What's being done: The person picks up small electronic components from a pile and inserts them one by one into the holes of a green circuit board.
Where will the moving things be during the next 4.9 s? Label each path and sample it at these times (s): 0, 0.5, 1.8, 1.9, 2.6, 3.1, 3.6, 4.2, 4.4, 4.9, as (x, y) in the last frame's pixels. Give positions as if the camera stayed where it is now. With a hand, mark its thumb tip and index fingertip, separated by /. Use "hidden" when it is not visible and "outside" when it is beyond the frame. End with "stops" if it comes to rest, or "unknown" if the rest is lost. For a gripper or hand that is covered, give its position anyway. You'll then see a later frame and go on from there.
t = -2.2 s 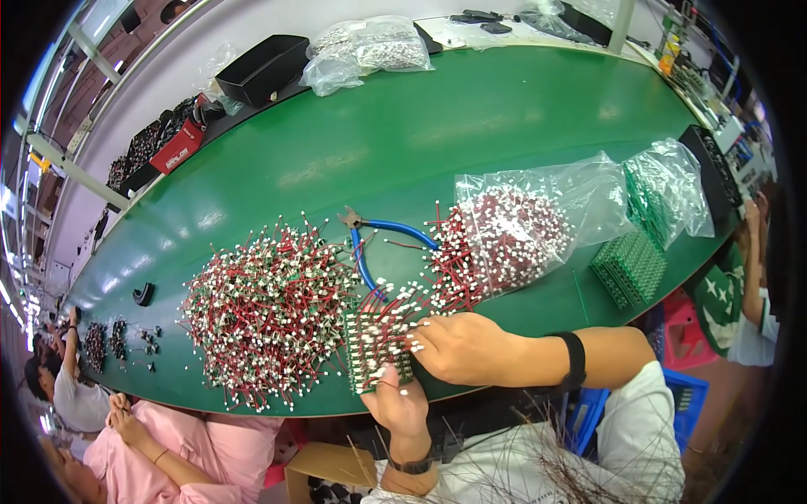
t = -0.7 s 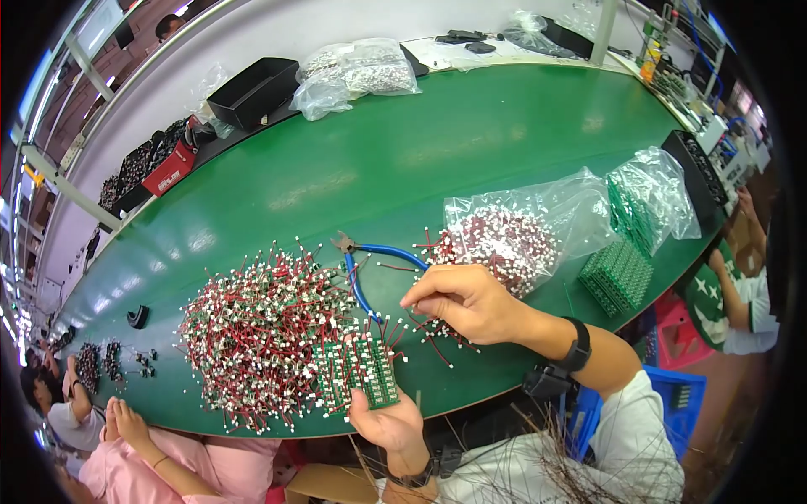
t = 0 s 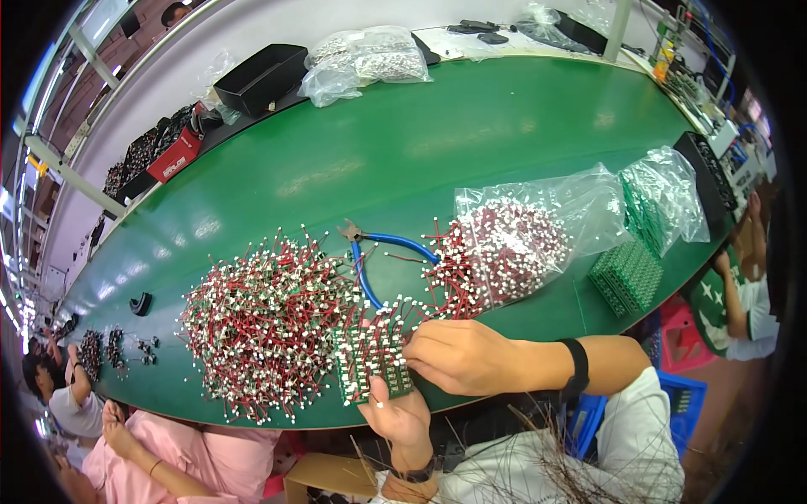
green circuit board with red wires: (373, 363) (378, 360) (361, 364) (357, 366) (360, 365) (358, 365) (372, 363) (375, 362) stops
red wire with white connectors: hidden hidden hidden hidden (428, 341) (424, 316) (411, 347) (409, 353) stops
left hand: (366, 381)/(357, 347) (376, 380)/(368, 344) (357, 381)/(350, 342) (349, 382)/(343, 345) (356, 382)/(346, 348) (348, 384)/(344, 345) (360, 381)/(357, 346) (374, 378)/(361, 344) (380, 377)/(364, 341) (386, 378)/(371, 343)
right hand: (418, 366)/(412, 358) (410, 368)/(427, 361) (436, 329)/(434, 323) (454, 317)/(439, 312) (437, 322)/(435, 320) (436, 313)/(431, 306) (420, 365)/(424, 359) (418, 365)/(425, 356) (419, 366)/(427, 357) (424, 361)/(431, 356)

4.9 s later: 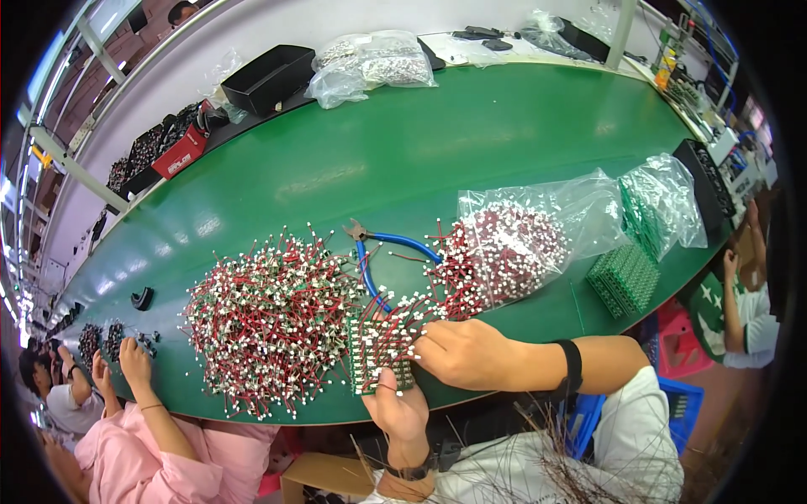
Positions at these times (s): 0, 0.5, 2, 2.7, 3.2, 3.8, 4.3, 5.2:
green circuit board with red wires: (381, 354) (365, 358) (379, 358) (397, 349) (368, 356) (362, 358) (363, 359) (376, 357)
red wire with white connectors: hidden hidden hidden hidden hidden (414, 314) (422, 315) (409, 348)
left hand: (389, 375)/(374, 340) (369, 373)/(354, 341) (378, 378)/(362, 344) (397, 373)/(386, 335) (366, 374)/(356, 338) (350, 375)/(344, 339) (347, 376)/(344, 341) (378, 377)/(363, 343)
right hand: (426, 359)/(432, 354) (413, 351)/(414, 337) (415, 373)/(418, 363) (434, 371)/(434, 360) (425, 334)/(430, 324) (425, 314)/(423, 304) (431, 315)/(423, 312) (417, 368)/(425, 361)

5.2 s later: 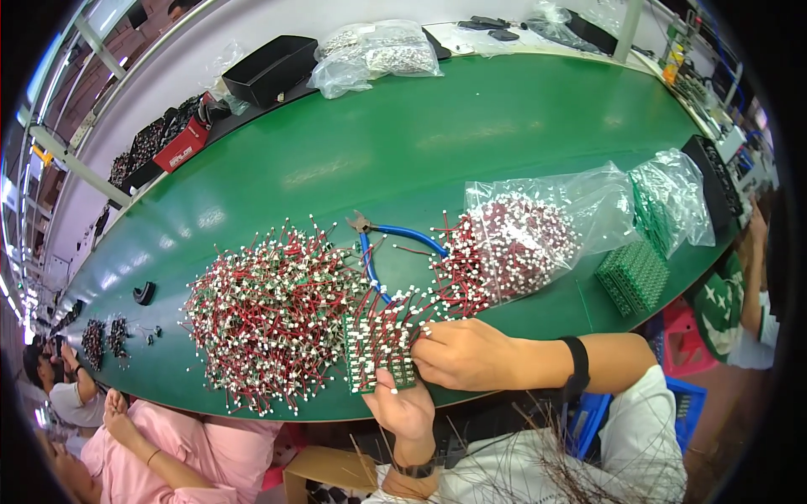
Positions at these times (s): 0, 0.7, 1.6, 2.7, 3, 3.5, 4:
green circuit board with red wires: (380, 353) (385, 350) (359, 361) (398, 351) (394, 351) (393, 349) (373, 351)
left hand: (381, 374)/(366, 338) (380, 371)/(370, 337) (346, 383)/(341, 346) (400, 374)/(371, 336) (400, 372)/(370, 332) (394, 374)/(384, 335) (396, 385)/(355, 334)
right hand: (421, 364)/(429, 357) (424, 366)/(424, 357) (431, 308)/(426, 299) (429, 377)/(432, 369) (433, 372)/(434, 364) (421, 370)/(425, 359) (457, 294)/(451, 288)

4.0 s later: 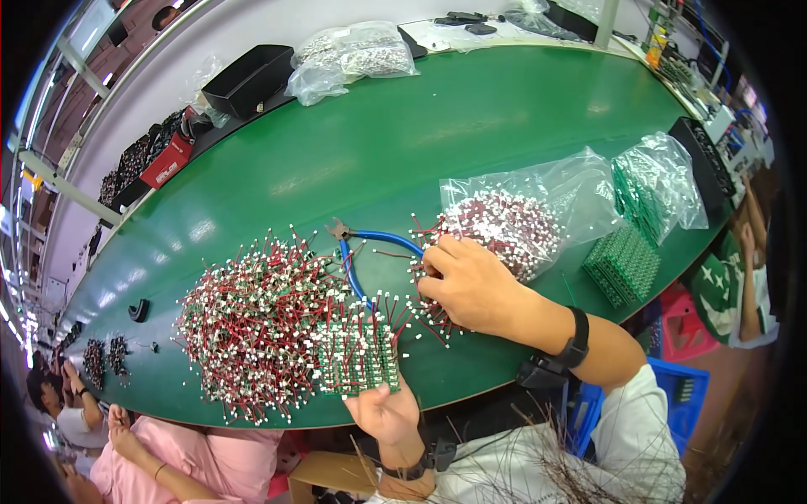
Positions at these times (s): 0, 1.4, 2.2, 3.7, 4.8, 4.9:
left hand: (383, 389)/(340, 340) (386, 394)/(341, 341) (402, 391)/(365, 341) (385, 392)/(338, 341) (391, 400)/(353, 347) (392, 400)/(357, 347)
right hand: (440, 295)/(433, 289) (418, 372)/(409, 364) (423, 379)/(422, 368) (447, 315)/(440, 311) (416, 380)/(408, 370) (414, 379)/(407, 370)

